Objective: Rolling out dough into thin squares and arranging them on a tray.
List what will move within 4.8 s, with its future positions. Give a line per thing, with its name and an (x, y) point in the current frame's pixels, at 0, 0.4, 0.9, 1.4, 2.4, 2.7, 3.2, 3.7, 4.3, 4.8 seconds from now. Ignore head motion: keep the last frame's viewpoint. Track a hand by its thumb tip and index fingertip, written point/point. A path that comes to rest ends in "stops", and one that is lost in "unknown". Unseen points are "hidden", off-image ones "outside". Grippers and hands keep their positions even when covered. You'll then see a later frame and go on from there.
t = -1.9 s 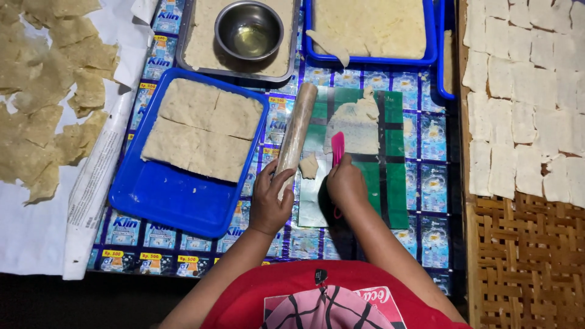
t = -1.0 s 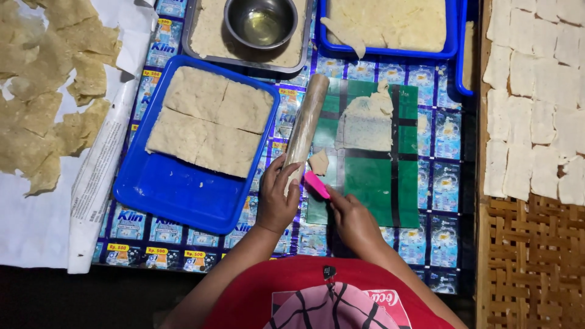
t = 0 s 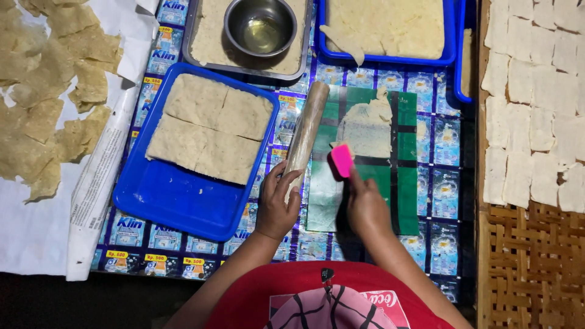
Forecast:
pink plastic spatula: (349, 175) (365, 186) (370, 132) (365, 129) (425, 131) (409, 126) (385, 130) (396, 163) (373, 152) (376, 164)
small dough scrap: (338, 146) (337, 152) (340, 115) (341, 105) (358, 91) stops
left hand: (294, 187)/(302, 171) (293, 187)/(301, 171) (294, 187)/(300, 171) (293, 186)/(301, 170) (293, 186)/(302, 170) (293, 188)/(301, 171) (296, 188)/(304, 176) (349, 170)/(363, 154) (363, 130)/(365, 135) (357, 126)/(350, 125)
right hand: (355, 192)/(351, 170) (377, 205)/(363, 186) (381, 144)/(374, 140) (372, 136)/(363, 131) (429, 131)/(426, 134) (409, 126)/(410, 131) (389, 137)/(392, 134) (394, 163)/(395, 167) (372, 164)/(377, 165) (366, 163)/(365, 173)

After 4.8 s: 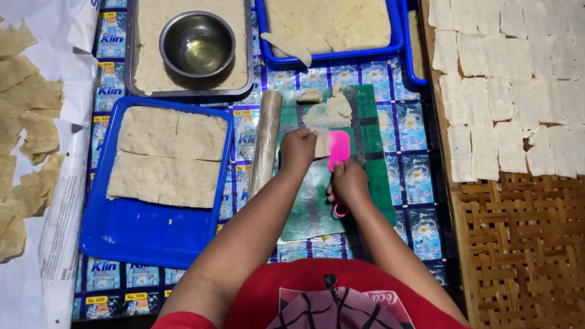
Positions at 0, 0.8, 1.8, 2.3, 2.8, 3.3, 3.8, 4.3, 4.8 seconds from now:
pink plastic spatula: (339, 166) (323, 175) (441, 200) outside outside outside outside outside (318, 172)
thin dough rectangle: (321, 143) (296, 149) (400, 178) (546, 201) outside outside outside outside hidden
left hand: (314, 133)/(309, 133) (279, 137)/(276, 137) (407, 167)/(402, 160) (521, 184)/(512, 173) outside (581, 167)/(577, 149) (504, 171)/(498, 152) (352, 188)/(349, 164) (240, 209)/(225, 192)
right hand: (328, 168)/(331, 178) (315, 173)/(315, 183) (438, 186)/(415, 178) outside outside outside outside outside (328, 179)/(325, 176)

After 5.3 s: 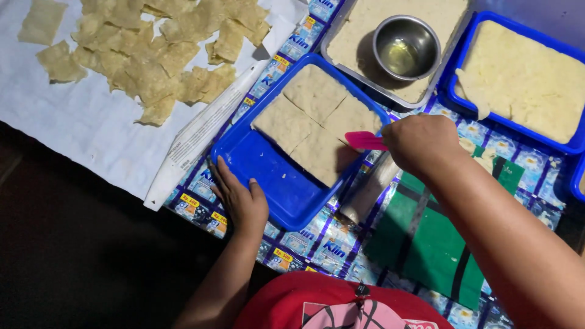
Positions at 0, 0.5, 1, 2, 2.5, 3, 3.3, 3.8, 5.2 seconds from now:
pink plastic spatula: (384, 143) (371, 146) (357, 146) (357, 143) (329, 163) (323, 189) hidden hidden (529, 215)
plastic-wrapped rolling pin: (375, 183) (375, 183) (375, 183) (375, 183) (375, 183) (375, 183) (375, 183) (375, 183) (398, 176)
thick dough square: (324, 157) (324, 157) (324, 157) (310, 169) (275, 201) (308, 184) (332, 181) (497, 180) (504, 184)
left hand: (251, 181)/(218, 157) (243, 182)/(219, 154) (240, 186)/(221, 155) (239, 183)/(222, 158) (237, 181)/(225, 160) (278, 151)/(258, 118) (310, 134)/(297, 98) (392, 181)/(386, 144) (380, 215)/(379, 185)
right hand: (398, 136)/(402, 147) (393, 136)/(392, 152) (353, 145)/(362, 150) (361, 142)/(362, 144) (332, 161)/(331, 166) (330, 192)/(332, 194) (340, 192)/(341, 193) (534, 201)/(527, 199) (531, 232)/(524, 200)

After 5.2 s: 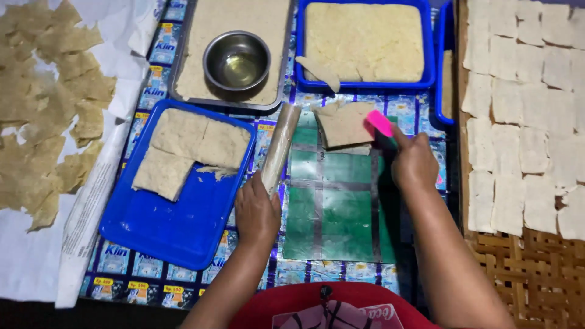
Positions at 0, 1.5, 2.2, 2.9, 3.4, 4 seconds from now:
pink plastic spatula: (393, 139) hidden (425, 171) stops
plastic-wrapped rolling pin: (276, 155) (340, 141) (340, 168) (337, 155) (341, 171) (339, 181)
left hand: (276, 197)/(258, 172) (303, 121)/(300, 113) (311, 165)/(304, 137) (308, 143)/(306, 119) (308, 147)/(307, 119) (308, 161)/(301, 136)
right hand: (406, 152)/(391, 126) (376, 120)/(384, 116) (364, 170)/(379, 143) (368, 149)/(376, 126) (370, 151)/(379, 131) (367, 166)/(378, 141)

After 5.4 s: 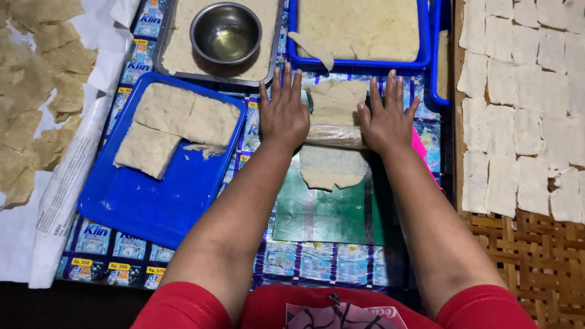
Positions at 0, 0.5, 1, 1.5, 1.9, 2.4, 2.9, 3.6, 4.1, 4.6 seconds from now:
pink plastic spatula: (422, 155) (422, 155) (410, 141) (376, 205) (373, 203) (370, 169) (395, 167) (395, 146) (417, 124) (416, 155)
plastic-wrapped rolling pin: (335, 136) (336, 157) (327, 149) (267, 179) (266, 180) (263, 158) stops
left hand: (304, 100)/(298, 71) (309, 162)/(301, 137) (307, 163)/(311, 139) (273, 202)/(255, 172) (274, 210)/(271, 178) (271, 212)/(275, 183) (269, 212)/(275, 183) (276, 214)/(276, 184) (274, 193)/(271, 152) (264, 190)/(265, 157)
right hand: (361, 103)/(374, 80) (380, 156)/(378, 139) (412, 156)/(419, 145) (376, 211)/(381, 209) (370, 210)/(374, 208) (368, 174)/(372, 175) (391, 183)/(394, 164) (405, 164)/(394, 144) (433, 134)/(423, 121) (419, 157)/(418, 161)

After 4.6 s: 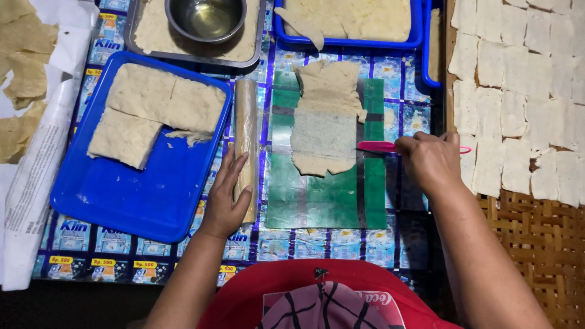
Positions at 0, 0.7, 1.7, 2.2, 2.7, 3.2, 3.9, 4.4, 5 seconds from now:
pink plastic spatula: (402, 148) (347, 149) (330, 179) (314, 176) (319, 181) (314, 186) (307, 137) (300, 184) (315, 167)
folded dough offcut: hidden (321, 166) (306, 168) (299, 160) (285, 157) stops
left hand: (249, 188)/(250, 154) (243, 191)/(246, 159) (238, 197)/(244, 166) (239, 197)/(246, 167) (239, 197)/(246, 166) (238, 194)/(247, 163) stops
right hand: (404, 151)/(404, 155) (349, 158)/(351, 154) (326, 190)/(331, 190) (308, 189)/(312, 188) (324, 200)/(325, 177) (311, 198)/(318, 195) (304, 147)/(310, 147) (317, 199)/(306, 183) (321, 175)/(326, 174)

